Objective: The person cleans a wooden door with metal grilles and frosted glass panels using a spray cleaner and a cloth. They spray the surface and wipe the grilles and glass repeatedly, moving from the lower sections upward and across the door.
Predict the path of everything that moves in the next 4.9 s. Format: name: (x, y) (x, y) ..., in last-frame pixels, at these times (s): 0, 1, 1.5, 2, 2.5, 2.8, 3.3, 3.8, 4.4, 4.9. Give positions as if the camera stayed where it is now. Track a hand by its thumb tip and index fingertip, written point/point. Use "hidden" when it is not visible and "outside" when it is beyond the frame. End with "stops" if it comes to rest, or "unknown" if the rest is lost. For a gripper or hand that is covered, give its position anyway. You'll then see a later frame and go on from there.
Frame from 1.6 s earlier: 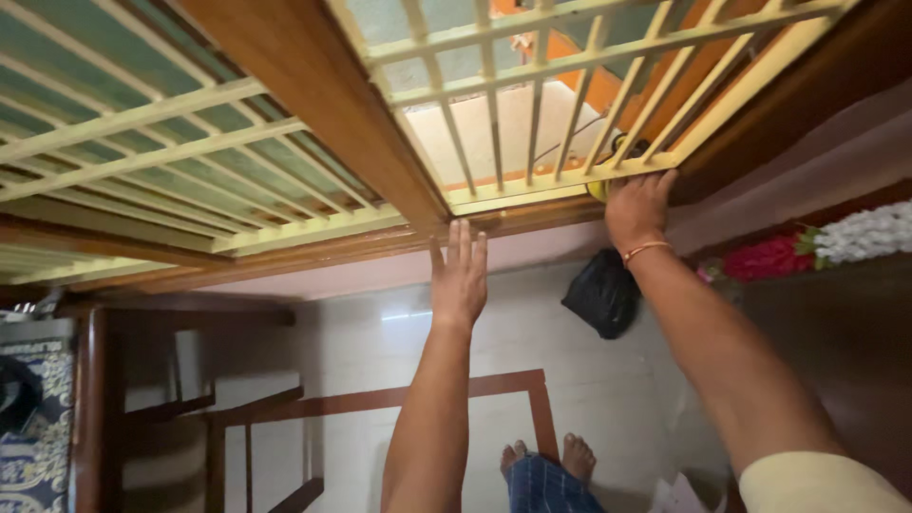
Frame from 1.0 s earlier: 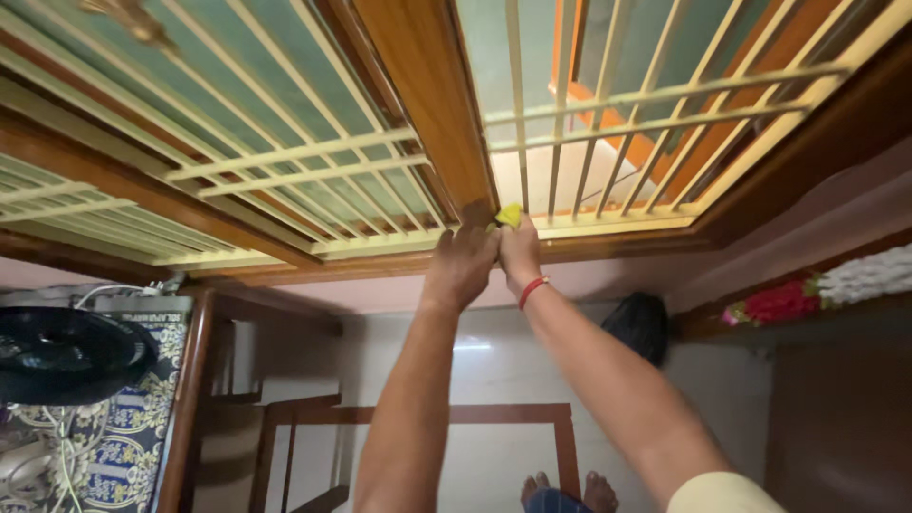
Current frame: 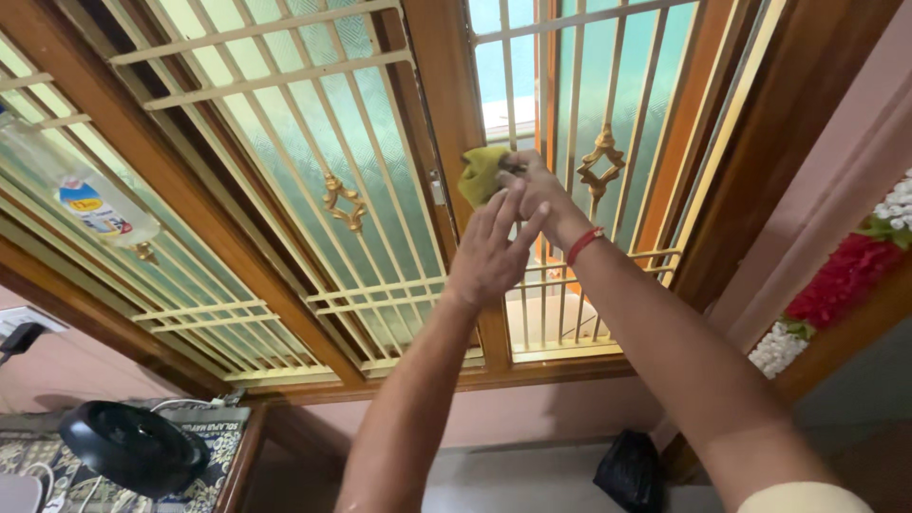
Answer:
yellow and black cleaning cloth: (484, 172) outside outside outside outside outside outside outside outside outside
left hand: (517, 235)/(546, 203) outside (455, 6)/outside unknown
right hand: (500, 171)/(502, 163) outside outside outside outside outside outside outside outside outside

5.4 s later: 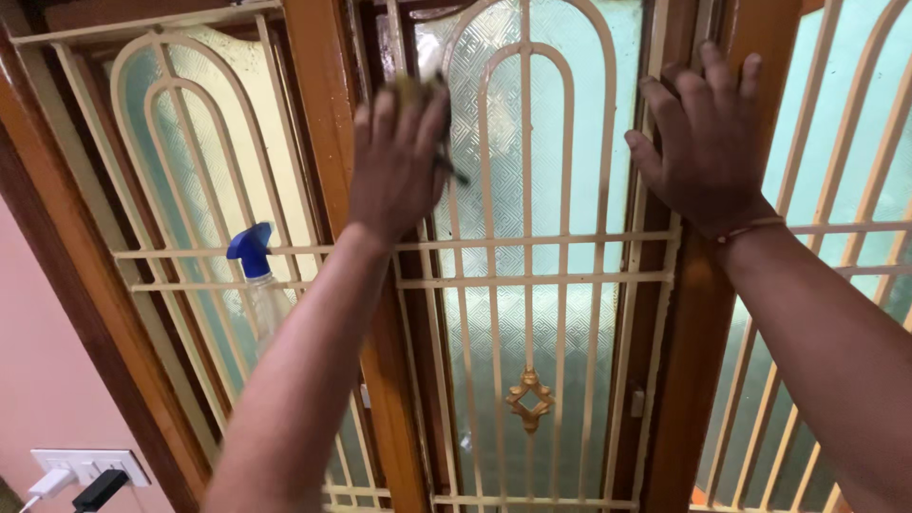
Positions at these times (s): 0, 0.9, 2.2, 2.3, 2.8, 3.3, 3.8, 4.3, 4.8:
yellow and black cleaning cloth: (419, 103) (463, 201) (500, 86) (505, 129) (526, 80) (538, 237) (526, 135) (581, 10) (578, 209)
left hand: (434, 152)/(436, 91) (447, 229)/(463, 197) (509, 130)/(508, 88) (507, 176)/(510, 135) (530, 103)/(530, 85) (527, 235)/(544, 206) (574, 188)/(567, 142) (556, 57)/outside (605, 223)/(625, 204)
right hand: (633, 136)/(658, 95) (628, 159)/(653, 120) (628, 173)/(647, 135) (627, 173)/(648, 135) (636, 168)/(655, 136) (645, 167)/(662, 141) (649, 167)/(662, 143) (655, 174)/(661, 146) (663, 159)/(674, 133)

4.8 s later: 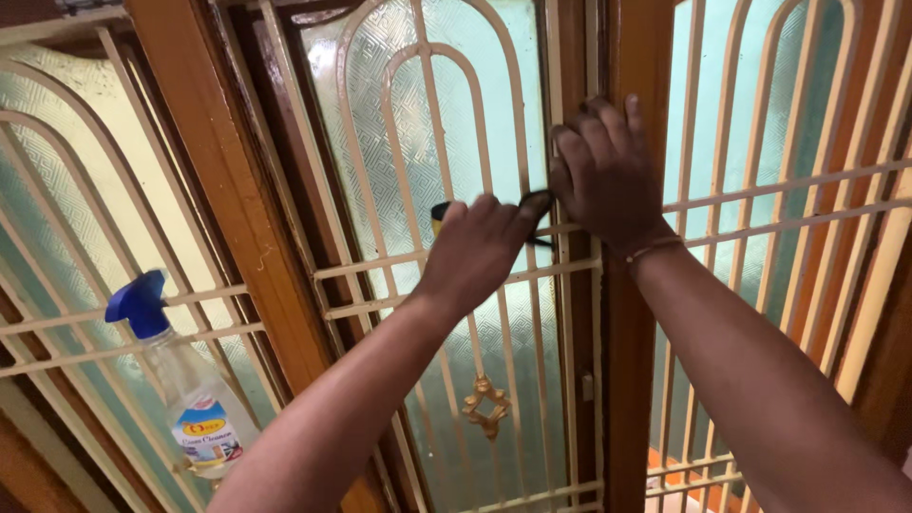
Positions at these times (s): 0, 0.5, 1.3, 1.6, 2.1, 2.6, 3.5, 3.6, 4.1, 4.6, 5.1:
yellow and black cleaning cloth: (484, 217) (495, 143) (419, 198) (421, 214) (334, 109) (396, 147) (482, 180) (463, 166) (441, 46) (484, 227) (479, 99)
left hand: (512, 227)/(527, 205) (555, 137)/(552, 80) (415, 196)/(383, 139) (411, 197)/(400, 168) (344, 154)/(335, 103) (389, 157)/(372, 116) (471, 189)/(436, 120) (455, 164)/(437, 101) (388, 187)/(377, 137) (386, 199)/(372, 144) (385, 201)/(377, 148)
right hand: (553, 159)/(559, 134) (563, 163)/(563, 140) (553, 164)/(558, 146) (553, 163)/(558, 151) (553, 164)/(556, 152) (544, 178)/(546, 150) (465, 210)/(469, 144) (445, 189)/(444, 117) (476, 52)/(436, 9) (521, 239)/(476, 213) (512, 131)/(476, 86)

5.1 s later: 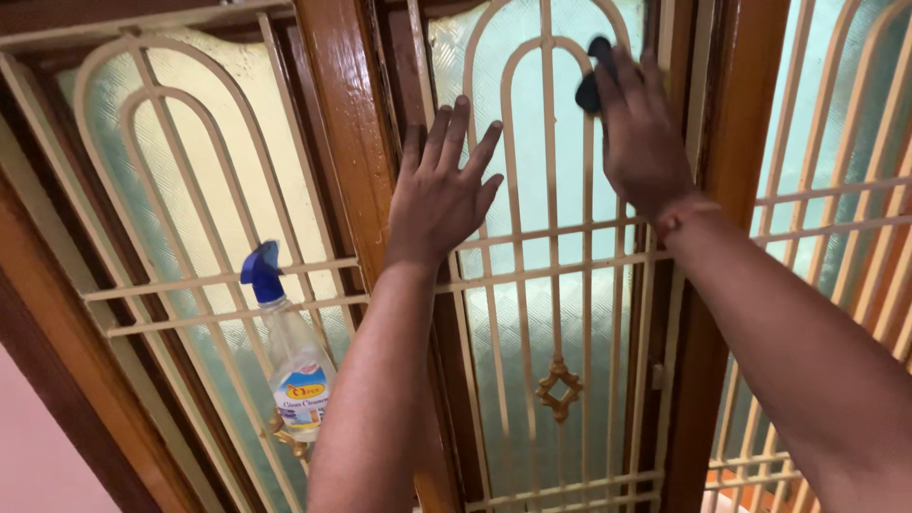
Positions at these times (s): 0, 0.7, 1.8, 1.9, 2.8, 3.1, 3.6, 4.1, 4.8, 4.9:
yellow and black cleaning cloth: (597, 78) (498, 157) (531, 248) (540, 251) (515, 217) (571, 240) (566, 214) (536, 263) outside (386, 0)
left hand: (500, 176)/(496, 124) (491, 181)/(482, 125) (527, 232)/(509, 175) (527, 239)/(512, 182) (507, 248)/(475, 190) (502, 254)/(474, 195) (498, 260)/(466, 199) (490, 266)/(464, 206) (438, 220)/(416, 163) (436, 220)/(416, 161)
right hand: (625, 111)/(596, 66) (496, 178)/(490, 157) (496, 279)/(484, 265) (524, 269)/(511, 263) (501, 260)/(483, 235) (567, 269)/(551, 257) (552, 243)/(542, 215) (522, 295)/(509, 283) (430, 5)/outside (412, 6)/outside

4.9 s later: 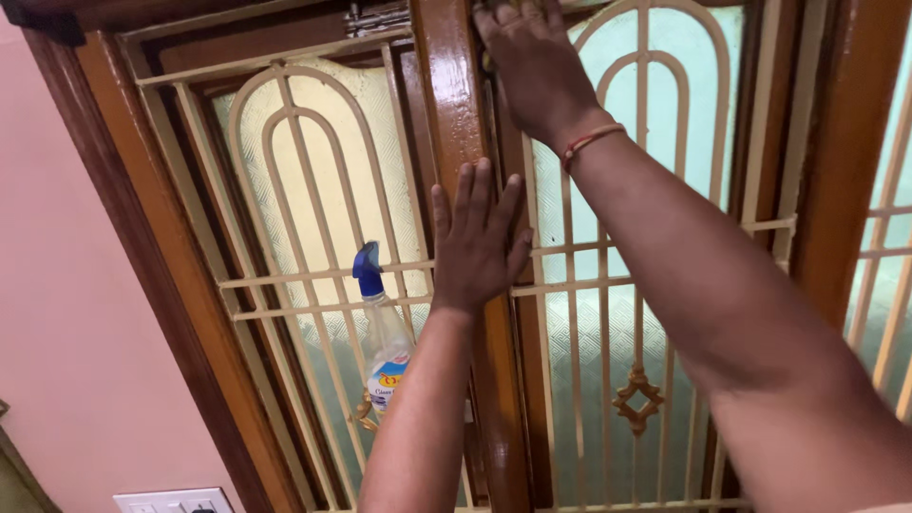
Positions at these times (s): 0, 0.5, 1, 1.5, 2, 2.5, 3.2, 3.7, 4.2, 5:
yellow and black cleaning cloth: (494, 36) outside outside outside (722, 54) (696, 100) (661, 127) (573, 4) (605, 186) (486, 242)
clear spray bottle with blue trigger: (385, 345) (385, 345) (385, 345) (385, 345) (385, 345) (385, 345) (385, 345) (385, 345) (385, 345) (366, 327)
left hand: (527, 228)/(512, 175) (537, 144)/(526, 74) (502, 101)/(492, 31) (494, 97)/(493, 29) (512, 120)/(514, 71) (530, 143)/(525, 95) (528, 150)/(527, 98) (551, 162)/(535, 104) (567, 230)/(548, 180) (357, 277)/(327, 282)
right hand: (517, 39)/(487, 9) outside (472, 22)/outside outside (714, 100)/(685, 69) (700, 94)/(691, 67) (662, 157)/(635, 134) (584, 47)/outside (600, 210)/(577, 194) (518, 257)/(496, 238)

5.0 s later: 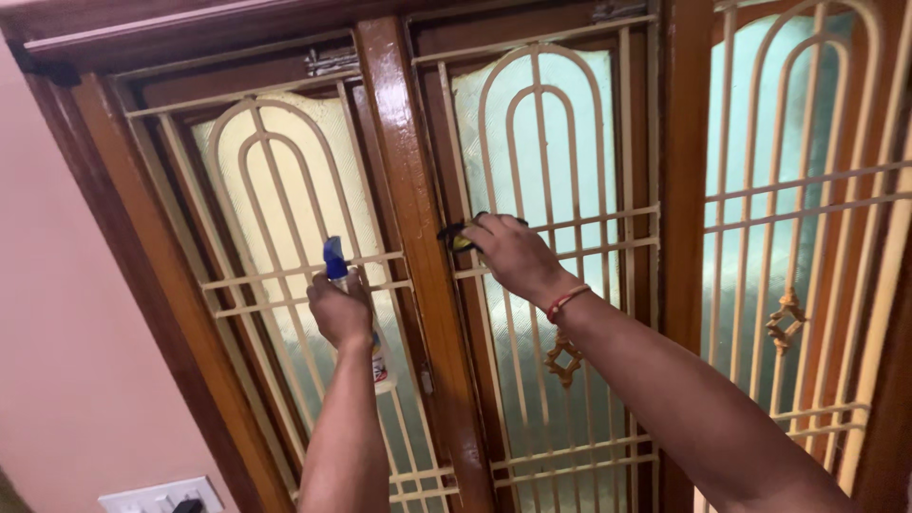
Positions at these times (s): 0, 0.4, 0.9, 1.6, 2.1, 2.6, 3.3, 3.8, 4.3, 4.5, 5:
yellow and black cleaning cloth: (462, 235) (512, 235) (555, 243) (575, 228) (574, 181) (620, 248) (632, 241) (554, 241) (589, 272) (551, 272) (593, 265)
clear spray bottle with blue trigger: (356, 316) (390, 332) (499, 365) (527, 348) (507, 335) (504, 348) (499, 341) (498, 346) (498, 350) (497, 352) (503, 346)
left hand: (352, 269)/(326, 274) (403, 241)/(385, 236) (524, 273)/(519, 272) (547, 262)/(534, 244) (520, 251)/(507, 253) (503, 269)/(495, 275) (491, 269)/(481, 274) (488, 276)/(476, 270) (489, 279)/(480, 280) (489, 281)/(479, 281) (497, 276)/(488, 276)
right hand: (487, 246)/(469, 232) (519, 230)/(509, 214) (565, 217)/(560, 207) (589, 193)/(589, 184) (553, 204)/(558, 168) (576, 246)/(562, 243) (630, 238)/(628, 235) (544, 270)/(531, 249) (532, 257)/(524, 248) (488, 276)/(482, 251) (586, 259)/(594, 260)

